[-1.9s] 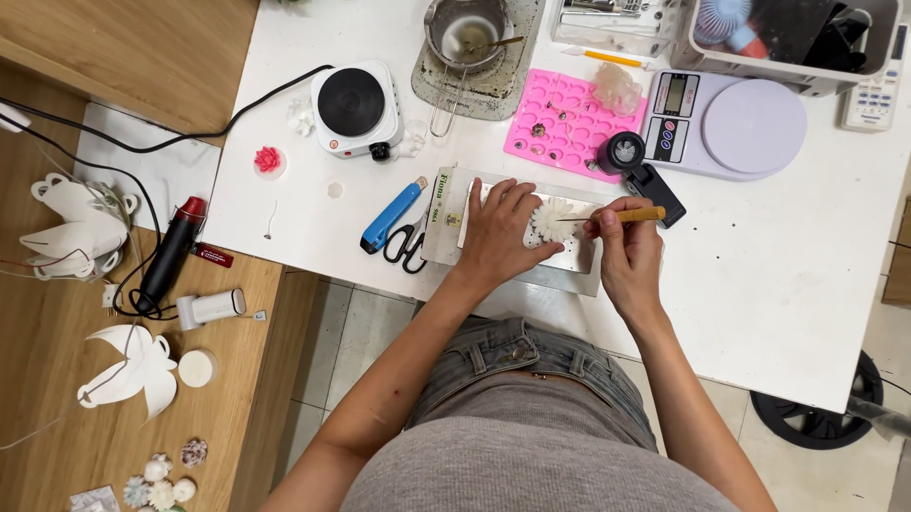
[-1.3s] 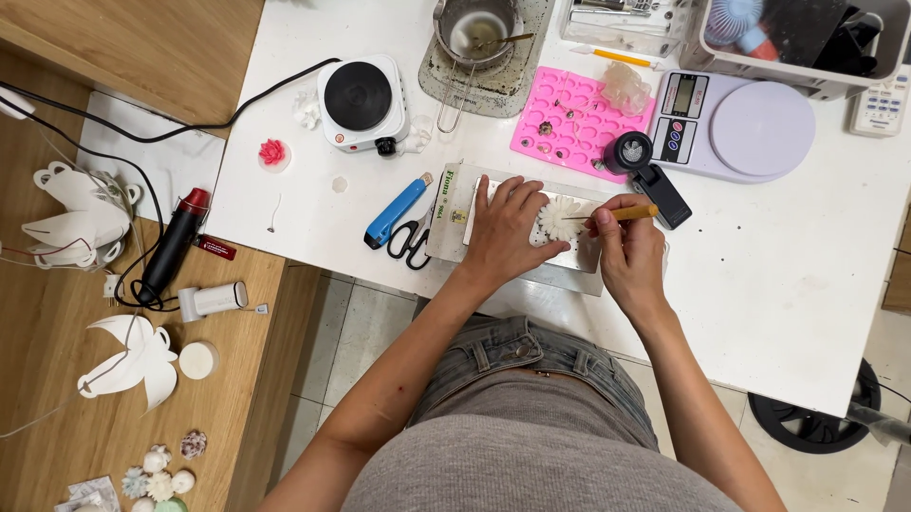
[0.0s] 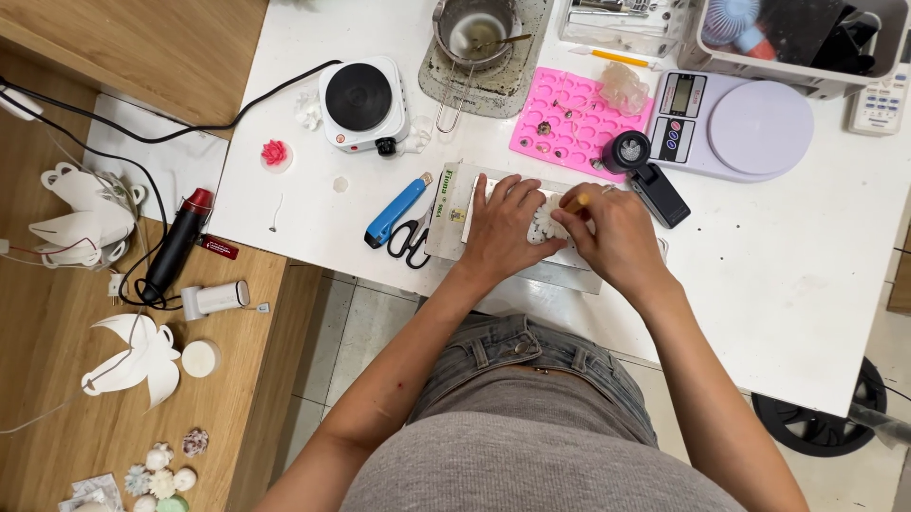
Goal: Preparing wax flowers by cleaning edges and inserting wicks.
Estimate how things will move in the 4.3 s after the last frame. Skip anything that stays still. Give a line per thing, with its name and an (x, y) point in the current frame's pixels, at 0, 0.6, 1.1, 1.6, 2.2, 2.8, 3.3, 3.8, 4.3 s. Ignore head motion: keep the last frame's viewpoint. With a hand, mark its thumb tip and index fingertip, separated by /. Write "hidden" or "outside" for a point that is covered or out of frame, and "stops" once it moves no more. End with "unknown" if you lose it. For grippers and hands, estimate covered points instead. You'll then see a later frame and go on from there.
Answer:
wooden-handled awl: (582, 201) (589, 197) (583, 202) (666, 191) (702, 229) (729, 259) (702, 249) (721, 225) (721, 225)
left hand: (565, 247)/(541, 199) (565, 246)/(541, 201) (562, 248)/(540, 203) (562, 249)/(540, 194) (554, 252)/(553, 199) (387, 209)/(386, 205) (517, 141)/(511, 130) (551, 96)/(566, 85) (529, 107)/(534, 101)
right hand: (554, 215)/(569, 212) (567, 208)/(576, 207) (562, 212)/(572, 211) (652, 185)/(654, 182) (691, 218)/(683, 217) (694, 268)/(720, 255) (681, 274)/(704, 257) (685, 274)/(688, 267) (700, 236)/(699, 230)

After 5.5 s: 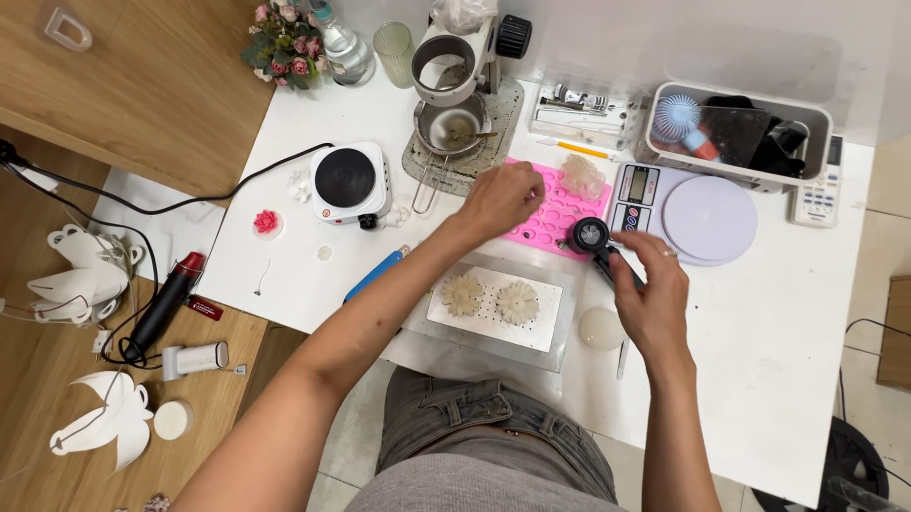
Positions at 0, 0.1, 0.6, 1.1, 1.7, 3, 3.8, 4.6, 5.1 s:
white wax flower: (517, 302) (517, 302) (520, 303) (524, 304) (524, 278) (557, 274) stops
candle wick with metal tab: hidden (554, 217) (566, 290) (626, 325) (605, 325) (594, 306) (598, 318) (572, 298) (576, 313)
left hand: (533, 195)/(532, 197) (552, 217)/(550, 216) (563, 297)/(556, 294) (516, 327)/(528, 294) (501, 259)/(521, 272) (551, 294)/(547, 272) (556, 296)/(550, 269) (558, 298)/(553, 267) (550, 293)/(550, 262)
right hand: (614, 255)/(613, 236) (603, 252)/(608, 219) (571, 295)/(566, 288) (598, 308)/(598, 308) (578, 307)/(580, 311) (570, 291)/(569, 292) (574, 294)/(586, 296) (573, 302)/(577, 305) (574, 332)/(585, 302)

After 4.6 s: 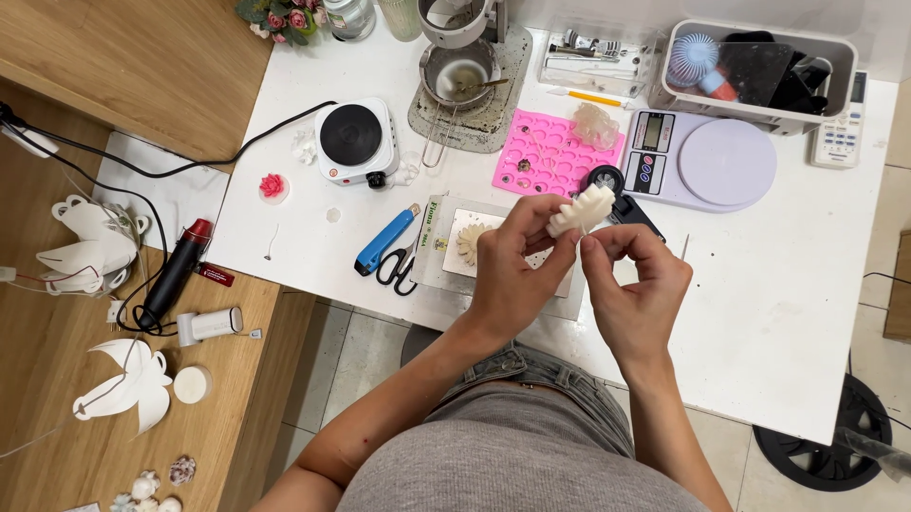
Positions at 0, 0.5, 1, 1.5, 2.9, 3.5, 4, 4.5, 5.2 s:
white wax flower: (581, 212) (576, 207) (578, 207) (576, 206) (592, 219) (583, 224) (540, 250) stops
candle wick with metal tab: (587, 235) (593, 245) (589, 248) (590, 238) (594, 187) (597, 185) (557, 234) stops
left hand: (573, 232)/(567, 202) (565, 229)/(565, 196) (567, 229)/(566, 201) (566, 227)/(563, 202) (586, 245)/(581, 204) (574, 241)/(586, 207) (527, 262)/(539, 249) (543, 263)/(543, 237) (542, 249)/(544, 242)
right hand: (588, 238)/(592, 241) (592, 265)/(602, 233) (577, 277)/(584, 243) (590, 245)/(602, 233) (592, 239)/(642, 199) (580, 240)/(617, 191) (607, 274)/(611, 257) (567, 259)/(567, 243) (678, 265)/(690, 258)

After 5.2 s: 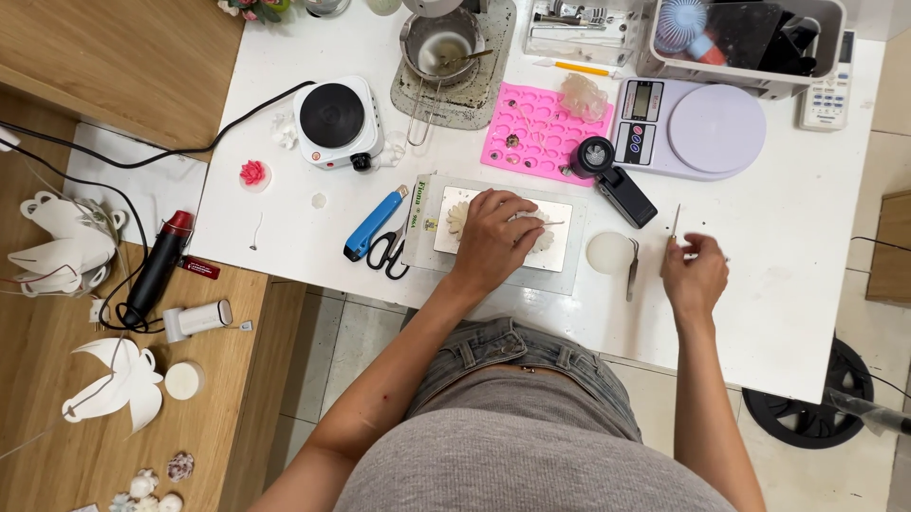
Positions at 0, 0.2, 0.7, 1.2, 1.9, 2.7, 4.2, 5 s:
wooden-handled awl: (672, 239) (674, 244) (603, 254) (566, 223) (607, 263) (582, 253) hidden (615, 345)
white wax flower: (538, 233) (538, 233) (538, 233) (545, 235) (565, 222) (560, 221) (576, 201) (571, 277)
candle wick with metal tab: (551, 223) (549, 216) (559, 214) (559, 203) (575, 202) hidden hidden (596, 267)
left hand: (538, 233)/(539, 226) (539, 229)/(534, 229) (553, 225)/(544, 227) (555, 231)/(547, 230) (566, 210)/(562, 205) (568, 199)/(561, 192) (582, 178)/(569, 176) (584, 281)/(575, 276)
right hand: (673, 244)/(685, 237) (663, 252)/(683, 246) (613, 230)/(601, 192) (597, 229)/(583, 201) (662, 233)/(636, 207) (667, 225)/(620, 202) (679, 193)/(618, 170) (659, 256)/(624, 265)

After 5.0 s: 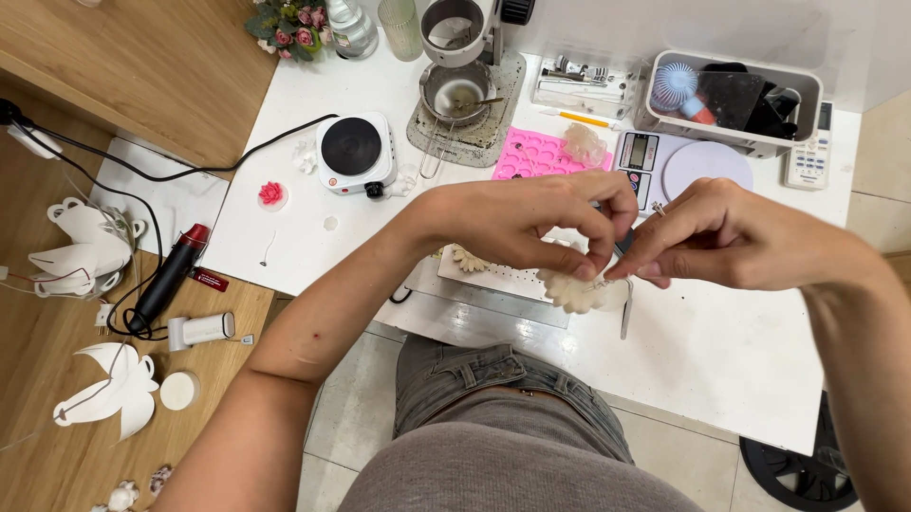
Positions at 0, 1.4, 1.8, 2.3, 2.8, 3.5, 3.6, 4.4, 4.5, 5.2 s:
wooden-handled awl: (629, 262) (663, 205) (655, 206) (661, 211) (679, 215) (603, 198) (606, 201) hidden hidden (694, 215)
white wax flower: (575, 284) (613, 227) (609, 228) (610, 236) (603, 233) (562, 223) (563, 221) (578, 226) (579, 222) (576, 235)
candle wick with metal tab: (599, 276) (627, 202) (619, 199) (620, 205) (607, 210) (567, 197) (572, 198) (590, 200) stops
left hand: (587, 288)/(579, 284) (613, 213)/(593, 211) (610, 213)/(590, 208) (617, 221)/(596, 216) (602, 223)/(584, 217) (566, 206)/(552, 203) (572, 204)/(553, 203) (590, 217)/(574, 205) (593, 212)/(575, 206) (594, 203)/(568, 205)
right hand: (656, 275)/(624, 281) (647, 208)/(650, 200) (641, 209)/(651, 197) (641, 209)/(648, 201) (628, 211)/(626, 198) (596, 200)/(602, 184) (599, 203)/(601, 183) (614, 196)/(604, 187) (618, 196)/(607, 184) (613, 213)/(604, 194)

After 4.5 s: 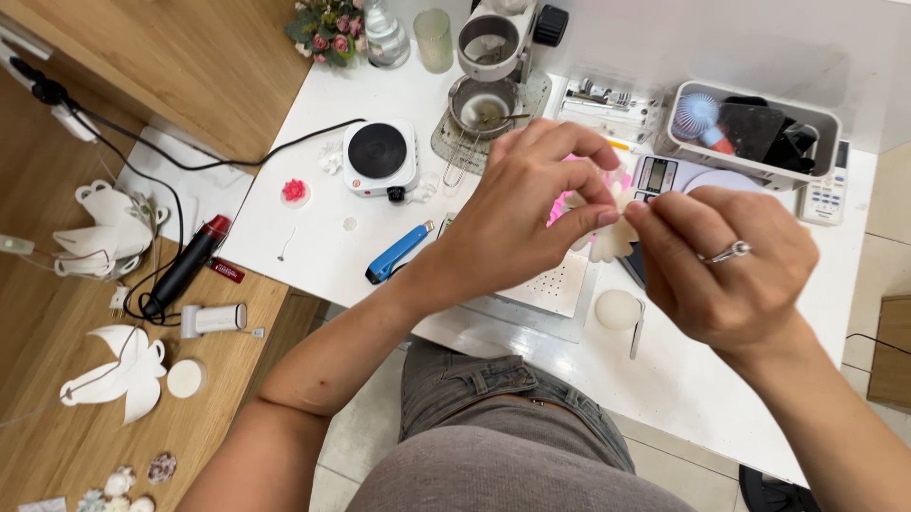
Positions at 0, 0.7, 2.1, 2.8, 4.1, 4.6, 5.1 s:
wooden-handled awl: hidden (727, 233) hidden hidden (661, 312) stops
white wax flower: (608, 232) (600, 244) (595, 259) (565, 276) (548, 268) stops
candle wick with metal tab: (622, 212) (616, 208) (606, 239) (561, 271) (548, 265) stops
left hand: (619, 225)/(602, 219) (621, 217)/(594, 217) (594, 236)/(601, 221) (557, 275)/(555, 271) unknown
right hand: (645, 212)/(636, 199) (639, 228)/(632, 208) (622, 247)/(625, 238) (596, 288)/(570, 274) (648, 373)/(649, 367) (616, 440)/(598, 435) (621, 378)/(606, 372)

